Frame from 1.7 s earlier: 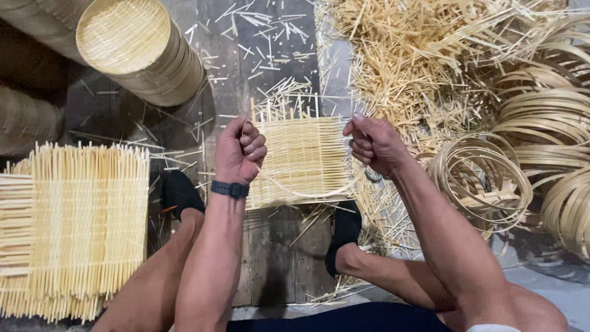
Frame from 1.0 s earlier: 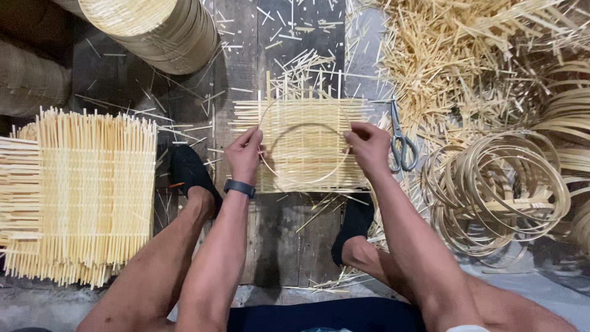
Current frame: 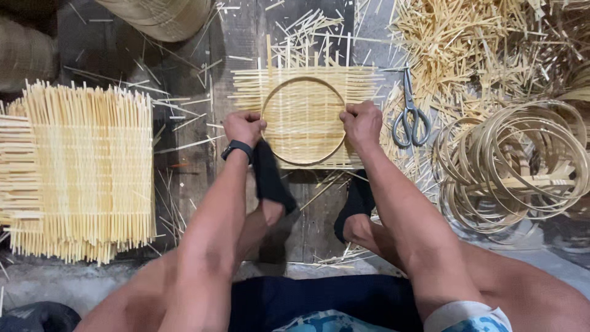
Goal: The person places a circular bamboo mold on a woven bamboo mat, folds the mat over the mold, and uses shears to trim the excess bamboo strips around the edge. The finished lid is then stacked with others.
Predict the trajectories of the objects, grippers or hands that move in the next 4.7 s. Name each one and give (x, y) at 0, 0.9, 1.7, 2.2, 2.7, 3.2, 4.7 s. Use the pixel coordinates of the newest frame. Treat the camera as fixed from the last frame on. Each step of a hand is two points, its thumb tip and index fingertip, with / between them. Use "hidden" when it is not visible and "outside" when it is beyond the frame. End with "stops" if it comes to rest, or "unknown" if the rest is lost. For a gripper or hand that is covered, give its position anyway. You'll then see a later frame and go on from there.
woven bamboo mat: (303, 118) (293, 100) (297, 80) (300, 88) (305, 98) (292, 99) (337, 100)
left hand: (263, 124)/(258, 117) (282, 86)/(278, 75) (296, 70)/(296, 62) (300, 67)/(297, 74) (303, 73)/(291, 80) (267, 103)/(261, 104) (333, 119)/(286, 91)
right hand: (344, 115)/(349, 107) (301, 141)/(310, 107) (288, 144)/(285, 118) (315, 69)/(315, 78) (323, 65)/(323, 80) (268, 79)/(282, 81) (394, 147)/(401, 142)

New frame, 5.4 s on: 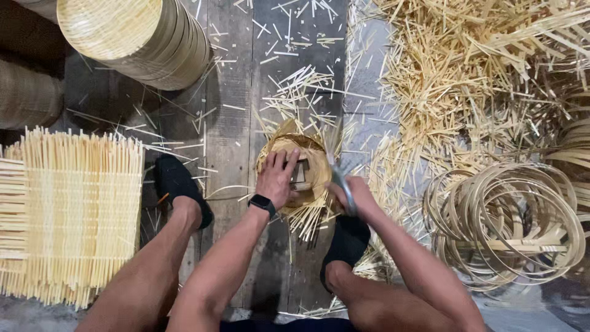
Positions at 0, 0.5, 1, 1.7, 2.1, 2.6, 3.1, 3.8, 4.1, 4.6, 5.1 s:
woven bamboo mat: (297, 173) (307, 179) (314, 176) (313, 176) (312, 181) (307, 178) (306, 179) (295, 173) (293, 172) (303, 174) (302, 179)
round wooden mold: (299, 172) (310, 177) (317, 175) (314, 174) (315, 181) (313, 177) (311, 179) (292, 174) (294, 172) (304, 175) (304, 179)
metal shears: (337, 175) (358, 190) (352, 166) (349, 162) (352, 163) (349, 160) (356, 163) (356, 167) (343, 163) (360, 169) (355, 166)
left hand: (294, 194)/(295, 149) (323, 195)/(305, 151) (317, 198)/(317, 154) (322, 199)/(319, 154) (301, 192)/(326, 168) (329, 187)/(286, 161) (319, 203)/(304, 159) (342, 207)/(360, 191) (313, 178)/(269, 151) (312, 200)/(296, 150) (329, 186)/(299, 156)
right hand: (332, 183)/(338, 188) (355, 201)/(375, 192) (366, 184)/(383, 178) (362, 177)/(379, 163) (364, 179)/(379, 163) (365, 178)/(376, 163) (358, 180)/(370, 166) (362, 177)/(373, 161) (357, 172)/(363, 161) (360, 172)/(373, 162) (361, 170)/(370, 162)

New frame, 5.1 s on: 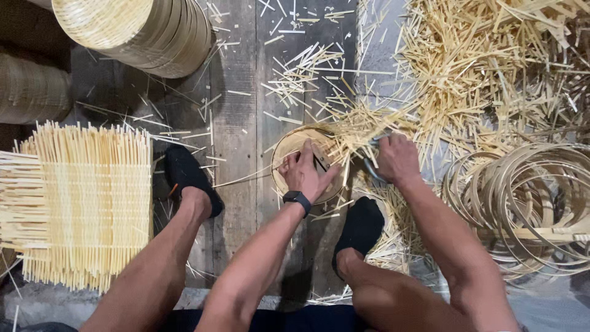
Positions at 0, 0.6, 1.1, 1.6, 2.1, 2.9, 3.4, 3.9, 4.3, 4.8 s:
bamboo hoop: hidden hidden (314, 171) (317, 175) (316, 173) (312, 161) (330, 152) (287, 153) (283, 116) outside
woven bamboo mat: (310, 164) (309, 168) (314, 171) (317, 174) (316, 173) (312, 161) (330, 152) (288, 153) (283, 116) outside
round wooden mold: (312, 164) (309, 168) (313, 172) (316, 177) (316, 174) (314, 162) (335, 167) (398, 166) (349, 172) (317, 168)
metal shears: (367, 149) (356, 148) (429, 127) (424, 130) stops
left hand: (339, 171)/(308, 139) (328, 197)/(330, 153) (305, 135)/(298, 136) (315, 136)/(308, 133) (283, 169)/(282, 169) (297, 187)/(297, 178) (306, 157)/(305, 144) (290, 145)/(271, 130) (285, 166)/(292, 150) (104, 39)/(114, 24)
right hand: (375, 153)/(386, 144) (368, 157)/(374, 143) (395, 149)/(409, 146) (352, 164)/(356, 171) (354, 176)/(353, 179) (350, 170)/(351, 172) (349, 170)/(335, 166) (423, 176)/(404, 160) (368, 188)/(363, 172) (376, 163)/(362, 159)

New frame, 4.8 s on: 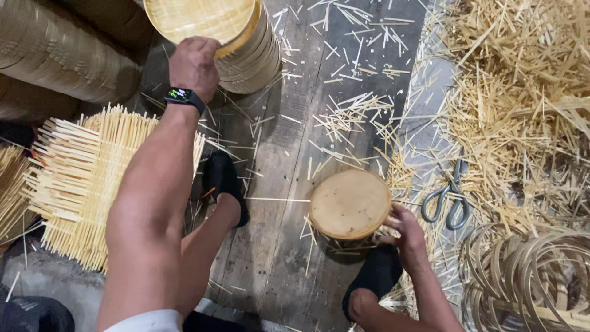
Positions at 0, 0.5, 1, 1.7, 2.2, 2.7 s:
bamboo hoop: (203, 14) (211, 17) (210, 19) (213, 15) (220, 28) (223, 32)
woven bamboo mat: (203, 14) (211, 17) (210, 19) (213, 15) (220, 28) (224, 34)
round wooden mold: (349, 206) (348, 202) (350, 206) (351, 220) stops
left hand: (205, 54)/(217, 45) (213, 65)/(221, 55) (225, 59)/(226, 53) (213, 53)/(206, 35) (185, 40)/(180, 42) (184, 48)/(183, 49)
right hand: (403, 215)/(389, 208) (389, 207)/(382, 205) (383, 216)/(381, 210) (397, 211)/(410, 203) (271, 12)/(279, 11) (265, 19)/(263, 11)

